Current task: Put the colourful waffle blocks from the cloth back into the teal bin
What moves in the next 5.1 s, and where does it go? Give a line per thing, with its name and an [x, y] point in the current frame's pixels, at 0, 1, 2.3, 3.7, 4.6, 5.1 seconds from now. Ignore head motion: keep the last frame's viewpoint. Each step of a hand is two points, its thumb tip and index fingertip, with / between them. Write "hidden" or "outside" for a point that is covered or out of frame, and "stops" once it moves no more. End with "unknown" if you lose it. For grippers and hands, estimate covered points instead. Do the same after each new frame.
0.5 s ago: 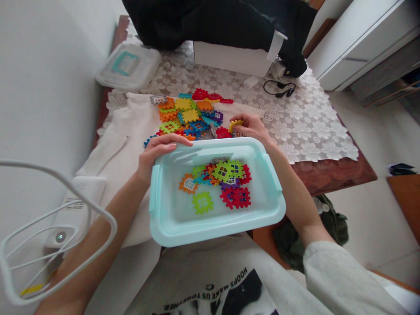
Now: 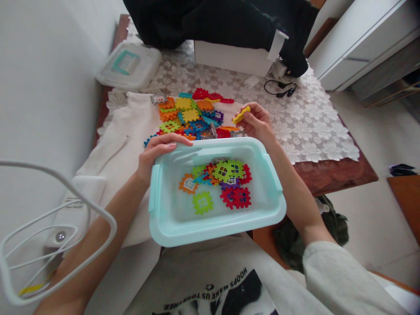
yellow waffle block: [241, 115] [237, 168] stops
orange waffle block: hidden [224, 131] [210, 174] stops
red waffle block: hidden hidden [224, 132] [219, 159] stops
red window block: hidden hidden hidden [221, 133] [231, 131] [252, 124]
right hand: [243, 113]/[242, 111] [224, 134]/[224, 126] [226, 137]/[226, 134] [224, 137]/[224, 129] [225, 125]/[235, 131] [256, 120]/[249, 125]

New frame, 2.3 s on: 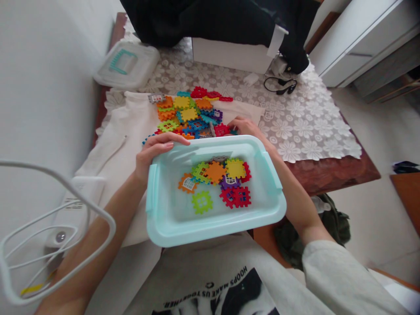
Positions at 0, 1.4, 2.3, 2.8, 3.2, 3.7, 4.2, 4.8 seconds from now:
red waffle block: [222, 130] [216, 159] stops
red window block: hidden [220, 131] [230, 129] [250, 123] [214, 198] stops
turquoise waffle block: hidden hidden hidden [230, 132] [230, 132] [233, 131] [229, 133] [245, 120]
right hand: [224, 136]/[225, 132] [223, 136]/[223, 128] [223, 124]/[234, 130] [253, 118]/[247, 124] [237, 111]/[224, 126] [223, 136]/[224, 134] [231, 134]/[233, 135] [241, 107]/[240, 111]

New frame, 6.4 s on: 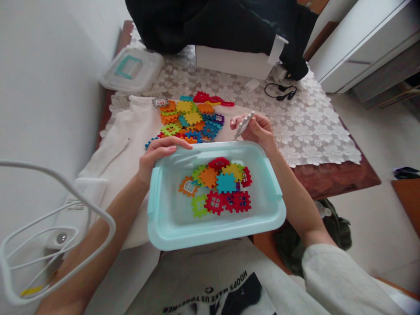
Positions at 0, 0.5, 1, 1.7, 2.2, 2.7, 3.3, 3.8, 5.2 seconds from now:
grey block with white window: [244, 125] [203, 200] stops
blue window block: hidden [212, 129] [213, 131] [231, 127] [233, 168] [217, 176] stops
grey waffle block: hidden hidden hidden hidden hidden [214, 137] [231, 129] [236, 171] [236, 171]
blue waffle block: hidden hidden hidden hidden hidden hidden [216, 120] [216, 120] [240, 117]
right hand: [254, 119]/[238, 126] [218, 137]/[216, 120] [216, 141]/[216, 137] [229, 123]/[230, 123] [259, 137]/[231, 143] [215, 145]/[209, 133] [225, 128]/[229, 123] [244, 118]/[230, 125] [244, 111]/[240, 112]

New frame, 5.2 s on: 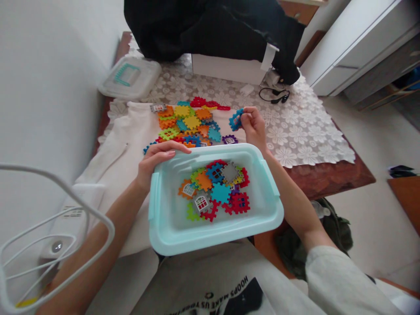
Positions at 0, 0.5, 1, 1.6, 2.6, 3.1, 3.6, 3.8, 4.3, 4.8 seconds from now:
blue waffle block: [237, 120] [241, 196] stops
turquoise waffle block: [215, 135] [215, 135] [219, 139] [234, 129] [186, 197] stops
orange block with white window: hidden [208, 131] [208, 131] [208, 131] [215, 133] [221, 140] [237, 123] [239, 145] [219, 178] [219, 178]
right hand: [240, 114]/[237, 115] [234, 123]/[220, 130] [215, 145]/[212, 140] [235, 120]/[233, 121] [213, 148]/[207, 135] [216, 147]/[216, 144] [246, 126]/[232, 124] [250, 136]/[230, 136] [221, 137]/[218, 128] [226, 132]/[229, 131]

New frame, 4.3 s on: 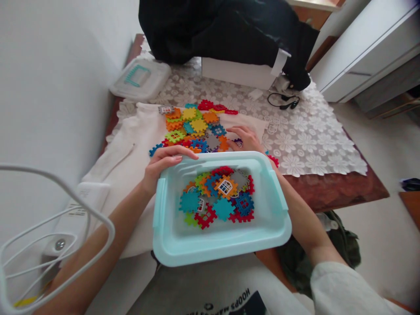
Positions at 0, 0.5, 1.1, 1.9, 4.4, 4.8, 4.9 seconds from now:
orange waffle block: [223, 143] [229, 137] [225, 214] stops
purple block with white window: [238, 142] [238, 142] [238, 142] [229, 136] [192, 196] stops
red window block: [273, 161] [273, 161] [273, 161] hidden [263, 149] [282, 142] [279, 147]
right hand: [227, 141]/[225, 132] [232, 137]/[235, 135] [261, 147]/[257, 131] [234, 150]/[228, 134] [365, 130]/[267, 128] [415, 112]/[326, 130] outside/[331, 139]

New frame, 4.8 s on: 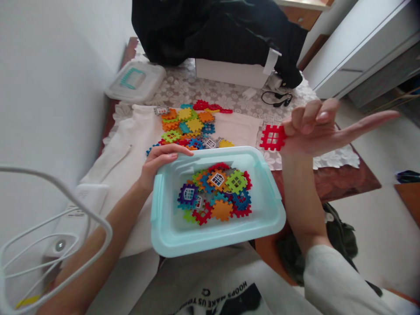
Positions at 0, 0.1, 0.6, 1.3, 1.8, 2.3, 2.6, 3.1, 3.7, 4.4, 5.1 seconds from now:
red window block: [272, 137] [270, 142] [237, 174] [237, 174] [237, 174] [237, 174] [237, 174] [237, 174] hidden hidden hidden
yellow waffle block: [226, 144] [226, 144] [226, 144] [225, 144] [225, 143] [225, 142] [233, 131] [243, 148] [237, 173] stops
grey block with white window: [210, 144] [210, 144] [210, 144] [210, 144] [210, 144] [217, 151] [222, 156] [229, 163] [206, 202] stops
right hand: [389, 104]/[313, 124] [401, 117]/[316, 133] [240, 134]/[238, 134] [226, 152]/[220, 142] [221, 153]/[216, 139] [219, 146]/[217, 139] [228, 127]/[230, 122] [245, 143]/[236, 144] [218, 137]/[211, 132] [214, 151]/[212, 143] [220, 157]/[211, 145]

